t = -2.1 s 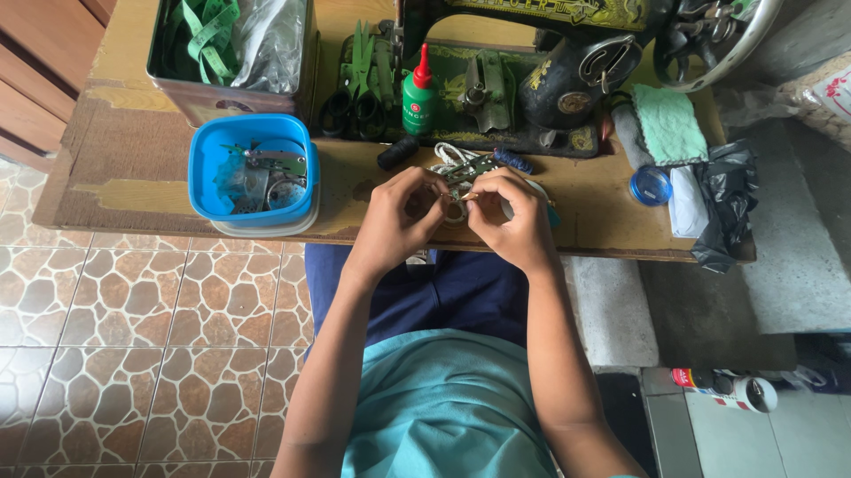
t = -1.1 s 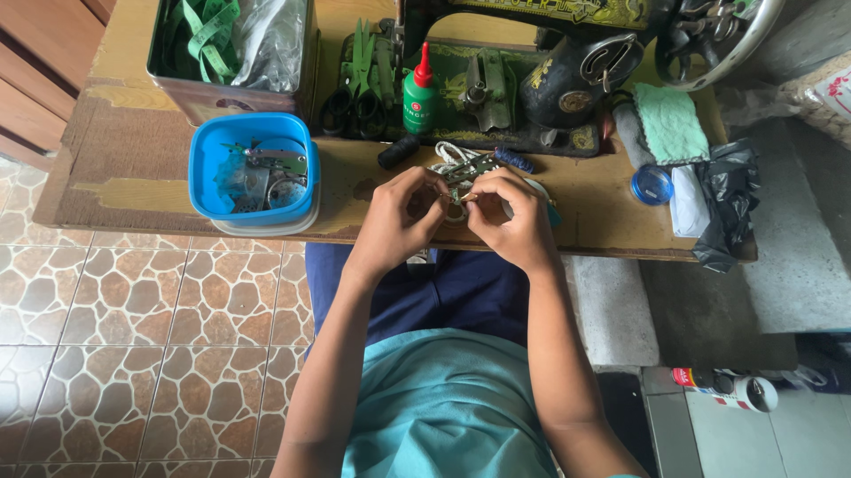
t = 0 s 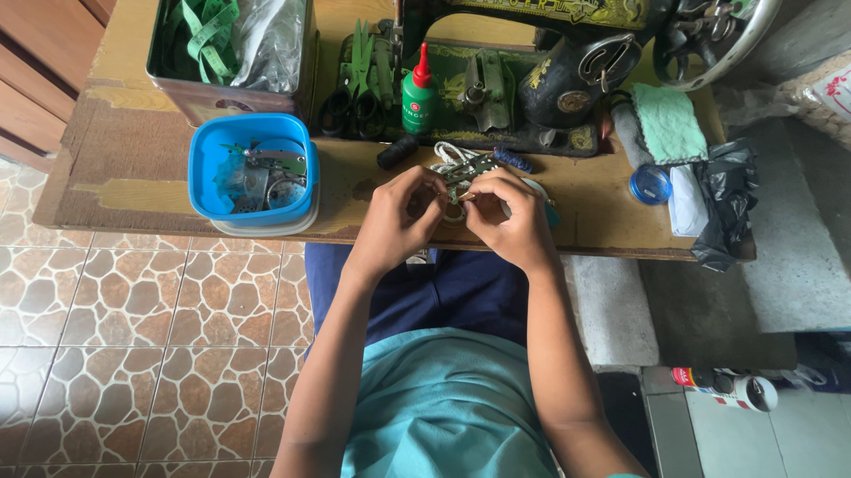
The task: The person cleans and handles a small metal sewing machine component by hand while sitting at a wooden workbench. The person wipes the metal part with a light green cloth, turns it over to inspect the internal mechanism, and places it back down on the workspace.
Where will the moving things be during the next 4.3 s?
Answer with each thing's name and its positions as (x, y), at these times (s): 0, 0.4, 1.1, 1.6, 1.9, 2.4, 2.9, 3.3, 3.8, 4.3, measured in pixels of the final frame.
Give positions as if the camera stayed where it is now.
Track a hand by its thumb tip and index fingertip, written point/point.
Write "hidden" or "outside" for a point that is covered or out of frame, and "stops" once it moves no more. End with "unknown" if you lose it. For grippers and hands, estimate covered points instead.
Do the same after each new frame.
bunch of small gold metal fittings: (455, 197) (458, 198) (455, 198) (458, 200) (461, 196) (439, 199) (403, 198) (447, 201) (483, 197) hidden
left hand: (440, 201)/(437, 192) (445, 206)/(444, 196) (443, 203)/(440, 191) (445, 205)/(441, 195) (449, 202)/(445, 190) (414, 212)/(412, 191) (378, 224)/(369, 197) (423, 220)/(416, 198) (437, 234)/(426, 208) (293, 222)/(280, 208)
right hand: (466, 205)/(472, 195) (468, 204)/(472, 195) (467, 205)/(473, 196) (467, 206)/(472, 197) (471, 207)/(473, 193) (456, 207)/(453, 190) (407, 216)/(404, 183) (452, 210)/(450, 192) (489, 203)/(491, 194) (404, 214)/(403, 205)

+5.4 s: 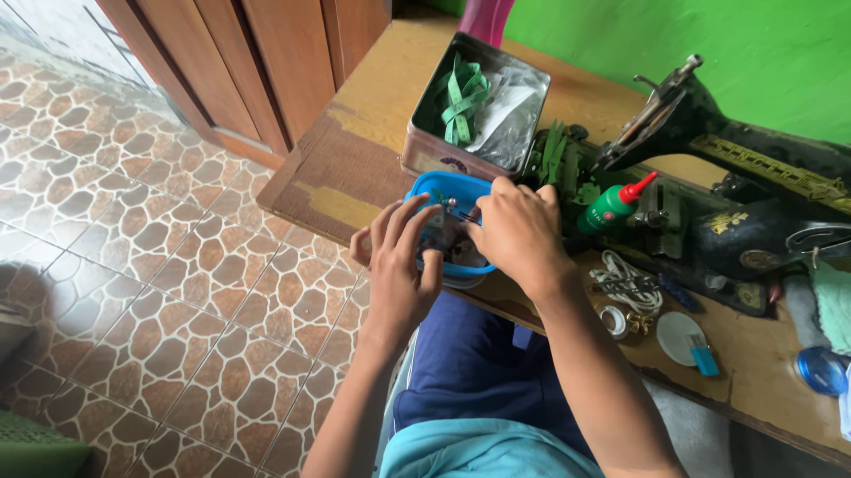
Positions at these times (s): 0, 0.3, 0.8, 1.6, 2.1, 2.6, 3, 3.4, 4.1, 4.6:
semicircular metal needle plate: (463, 215) (471, 211) (506, 190) (613, 280) (661, 310) (674, 311) (668, 304) stops
left hand: (431, 254)/(434, 209) (431, 255)/(434, 213) (436, 249)/(437, 210) (610, 291)/(591, 290) (642, 321)/(641, 314) (669, 320)/(673, 303) (652, 309)/(652, 299) (655, 312)/(652, 305) (649, 311)/(652, 302) (656, 316)/(654, 306)
right hand: (471, 230)/(483, 219) (468, 214)/(468, 207) (508, 201)/(511, 202) (633, 289)/(620, 296) (686, 328)/(682, 315) (693, 335)/(696, 317) (679, 333)/(690, 312) (677, 332)/(680, 319) stops

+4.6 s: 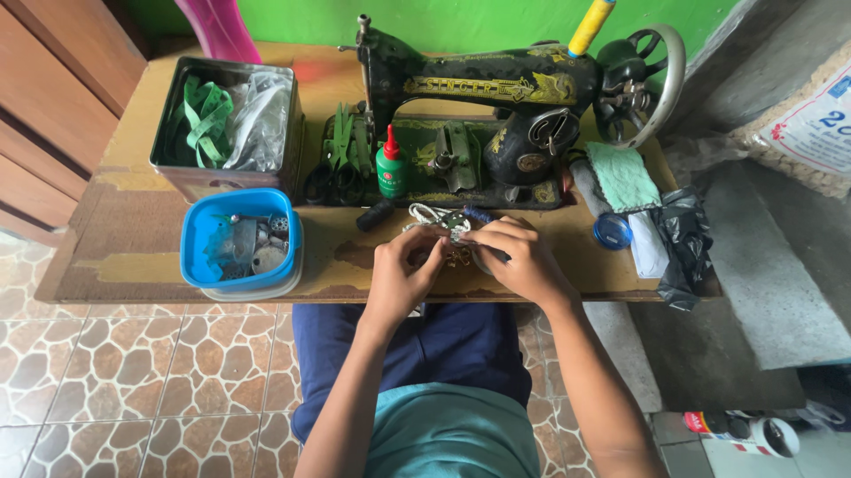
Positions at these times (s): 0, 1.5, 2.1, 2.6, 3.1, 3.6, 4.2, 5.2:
semicircular metal needle plate: (455, 226) (589, 218) (580, 225) (567, 235) (456, 234) (416, 244) (375, 255) (362, 288)
light green cloth: (622, 177) (644, 184) (650, 184) (634, 251) (513, 239) (434, 247) (457, 278) (431, 303)
left hand: (445, 243)/(445, 235) (582, 216)/(587, 218) (562, 211)/(582, 214) (616, 242)/(600, 223) (505, 252)/(469, 236) (432, 242)/(431, 221) (405, 257)/(408, 257) (387, 293)/(397, 282)
right hand: (477, 248)/(467, 234) (630, 214)/(638, 203) (669, 199)/(675, 193) (669, 215)/(680, 205) (505, 233)/(518, 209) (448, 307)/(458, 270) (520, 266)/(515, 253) (475, 343)/(470, 318)

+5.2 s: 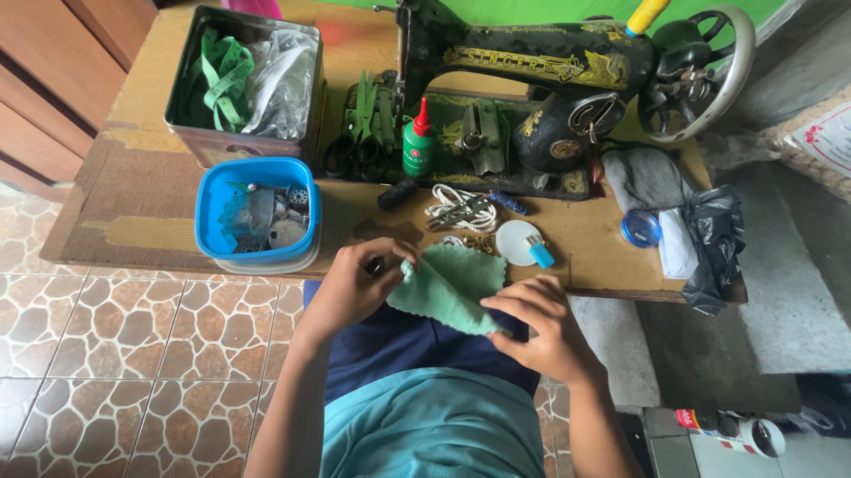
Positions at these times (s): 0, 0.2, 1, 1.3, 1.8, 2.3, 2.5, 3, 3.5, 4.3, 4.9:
semicircular metal needle plate: (376, 266) (372, 272) hidden hidden hidden hidden (401, 249) hidden hidden (399, 230) (413, 220)
left hand: (402, 272)/(414, 262) (398, 277)/(409, 270) (412, 287)/(424, 283) (408, 286)/(412, 257) (383, 282)/(416, 255) (429, 238)/(432, 235) (420, 225)/(424, 222) (404, 204)/(419, 200) (405, 202)/(419, 195) (425, 220)/(413, 198) (426, 236)/(416, 195)
right hand: (489, 330)/(487, 305) (479, 334)/(486, 296) (488, 274)/(492, 268) (500, 292)/(505, 286) (486, 282)/(488, 278) (489, 279)/(490, 272) (499, 278)/(499, 270) (507, 267)/(512, 264) (474, 239)/(477, 229) (460, 239)/(475, 264) (461, 240)/(464, 239)

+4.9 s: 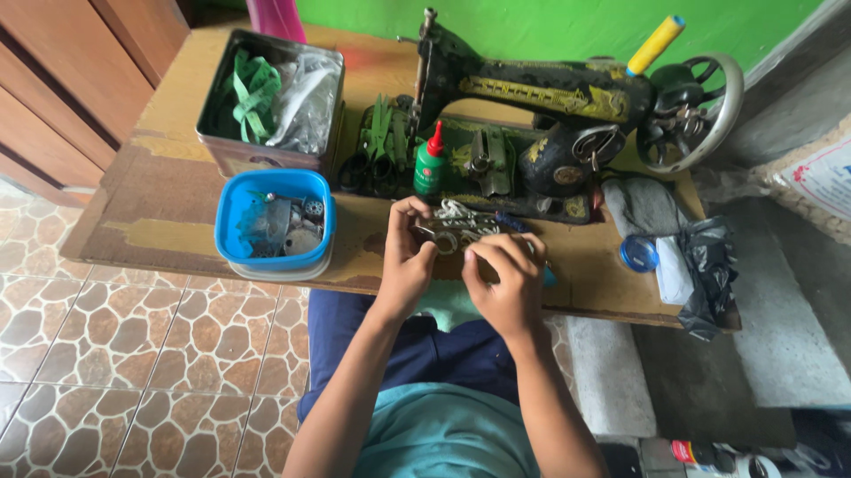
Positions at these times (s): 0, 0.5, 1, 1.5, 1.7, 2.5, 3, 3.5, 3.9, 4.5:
semicircular metal needle plate: (423, 231) (443, 226) (453, 223) (466, 220) (467, 219) (453, 232) (452, 222) (452, 227) (452, 227) (457, 234)
light green cloth: (448, 304) (448, 304) (448, 304) (445, 304) (437, 295) stops
left hand: (434, 247)/(427, 207) (441, 235)/(429, 202) (449, 247)/(424, 208) (424, 304)/(423, 288) (417, 280)/(417, 259) (445, 231)/(437, 212) (436, 233)/(437, 220) (448, 242)/(442, 210) (441, 238)/(440, 230) (448, 242)/(446, 239)
right hand: (469, 252)/(473, 251) (451, 247)/(463, 231) (464, 238)/(469, 234) (477, 235)/(477, 241) (475, 234)/(474, 238) (467, 236)/(465, 228) (463, 240)/(463, 221) (467, 243)/(480, 212) (464, 244)/(489, 207) (461, 243)/(473, 218)

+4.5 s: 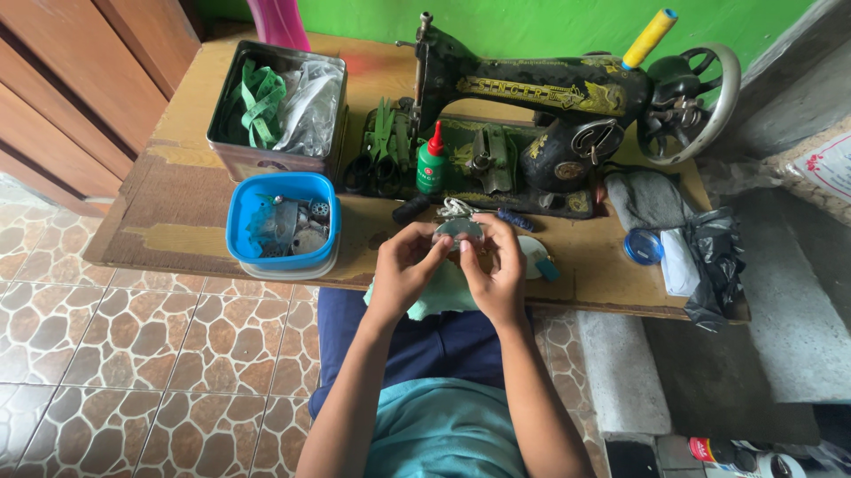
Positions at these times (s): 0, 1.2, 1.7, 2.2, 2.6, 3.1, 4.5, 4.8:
semicircular metal needle plate: (457, 234) (454, 228) (452, 226) (447, 235) (449, 230) (450, 218) (449, 232) (452, 233)
left hand: (449, 243)/(447, 239) (432, 238)/(430, 208) (434, 235)/(416, 200) (425, 224)/(427, 219) (427, 227)/(431, 215) (418, 221)/(430, 206) (443, 235)/(445, 232) (445, 234)/(445, 240)
right hand: (462, 243)/(473, 217) (468, 239)/(464, 220) (462, 237)/(476, 206) (460, 241)/(464, 227) (469, 237)/(464, 221) (478, 234)/(470, 217) (470, 234)/(474, 214) (464, 238)/(464, 227)

